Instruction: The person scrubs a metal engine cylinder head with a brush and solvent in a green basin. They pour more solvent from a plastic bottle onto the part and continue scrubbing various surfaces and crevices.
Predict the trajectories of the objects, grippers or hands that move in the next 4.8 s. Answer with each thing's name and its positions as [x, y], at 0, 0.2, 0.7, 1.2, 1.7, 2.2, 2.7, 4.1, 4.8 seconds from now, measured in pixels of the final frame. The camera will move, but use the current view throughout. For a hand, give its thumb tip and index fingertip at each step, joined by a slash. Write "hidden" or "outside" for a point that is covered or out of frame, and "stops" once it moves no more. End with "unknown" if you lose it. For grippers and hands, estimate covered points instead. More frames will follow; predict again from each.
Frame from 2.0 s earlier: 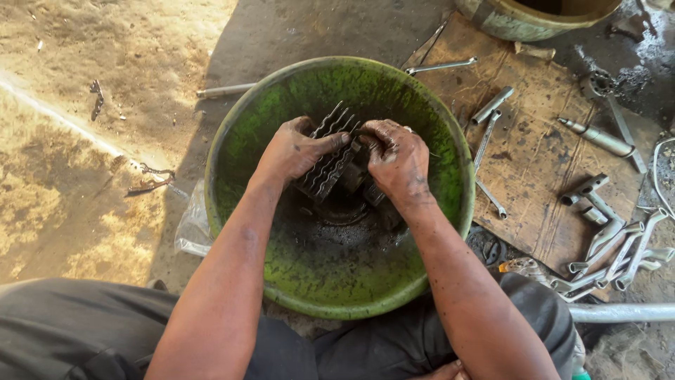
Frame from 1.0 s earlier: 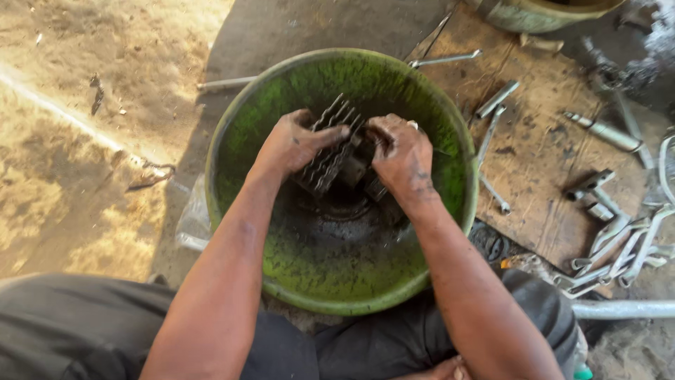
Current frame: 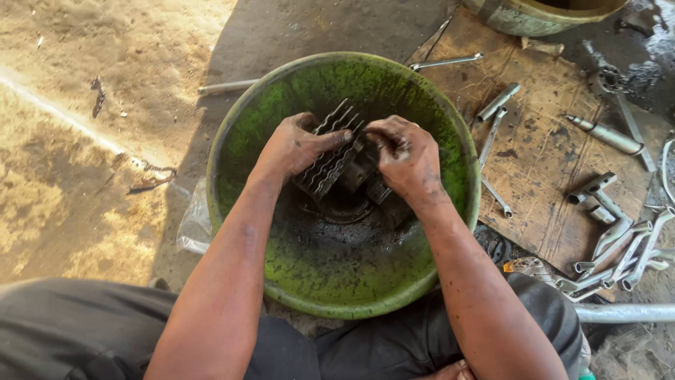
finned metal engine cylinder: [335, 159] [337, 159] [331, 155] [329, 155] [326, 165] [328, 165] [322, 157] [321, 152] [320, 152]
wooden-handled paintbrush: [385, 198] [385, 198] [385, 198] [383, 188] [382, 180] [440, 111] [421, 124] [408, 130] [398, 141]
flat metal scraper blade: [364, 132] [367, 132] [351, 161] [337, 187] [324, 211] stops
left hand: [350, 137]/[310, 120] [349, 136]/[308, 119] [345, 134]/[306, 119] [343, 130]/[304, 119] [339, 138]/[316, 136] [336, 120]/[314, 151] [327, 109]/[316, 141] [321, 104]/[298, 138] [314, 103]/[297, 128]
right hand: [379, 142]/[370, 128] [380, 135]/[373, 126] [381, 146]/[370, 128] [384, 184]/[371, 171] [394, 202]/[402, 189] [408, 140]/[437, 109] [393, 126]/[391, 122] [376, 142]/[379, 132] [378, 152]/[377, 137]

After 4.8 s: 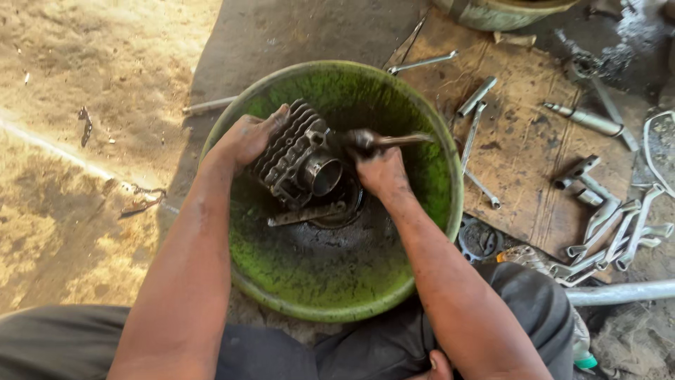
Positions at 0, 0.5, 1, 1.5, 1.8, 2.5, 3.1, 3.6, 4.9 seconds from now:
wooden-handled paintbrush: [371, 140] [374, 137] [374, 145] [359, 141] [361, 141] [369, 146] [360, 147] [358, 152] [347, 276]
left hand: [287, 111]/[275, 137] [288, 113]/[278, 148] [284, 111]/[271, 150] [284, 110]/[275, 146] [280, 111]/[270, 132] [283, 111]/[272, 144] [291, 115]/[277, 152] [297, 118]/[276, 155] [296, 112]/[281, 149]
right hand: [355, 153]/[353, 139] [376, 131]/[368, 131] [367, 150]/[364, 148] [350, 147]/[346, 134] [348, 150]/[347, 137] [354, 151]/[351, 138] [349, 155]/[343, 145] [352, 154]/[343, 137] [326, 231]/[313, 222]

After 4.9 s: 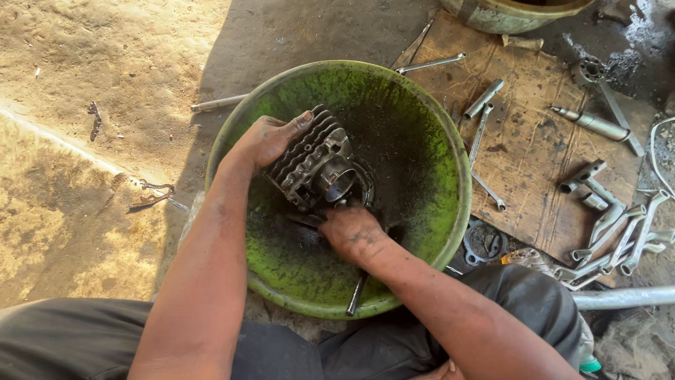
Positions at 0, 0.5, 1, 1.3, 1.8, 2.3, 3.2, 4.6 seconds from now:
finned metal engine cylinder: [314, 163] [320, 167] [319, 166] [318, 169] [317, 170] [318, 169] [322, 166] [329, 172]
wooden-handled paintbrush: [360, 281] [338, 210] stops
flat metal scraper blade: [309, 221] [365, 128] [367, 147] [359, 151] [354, 155] [359, 146] [374, 122] [372, 114]
left hand: [310, 114]/[294, 151] [317, 119]/[302, 152] [320, 123]/[302, 155] [320, 121]/[298, 153] [322, 123]/[296, 156] [322, 123]/[296, 156] [328, 124]/[308, 151] [338, 128]/[312, 158]
right hand: [336, 233]/[323, 224] [383, 153]/[380, 133] [366, 150]/[354, 138] [367, 154]/[354, 139] [364, 159]/[351, 143] [365, 163]/[357, 146] [380, 137]/[378, 123] [379, 135]/[382, 119]

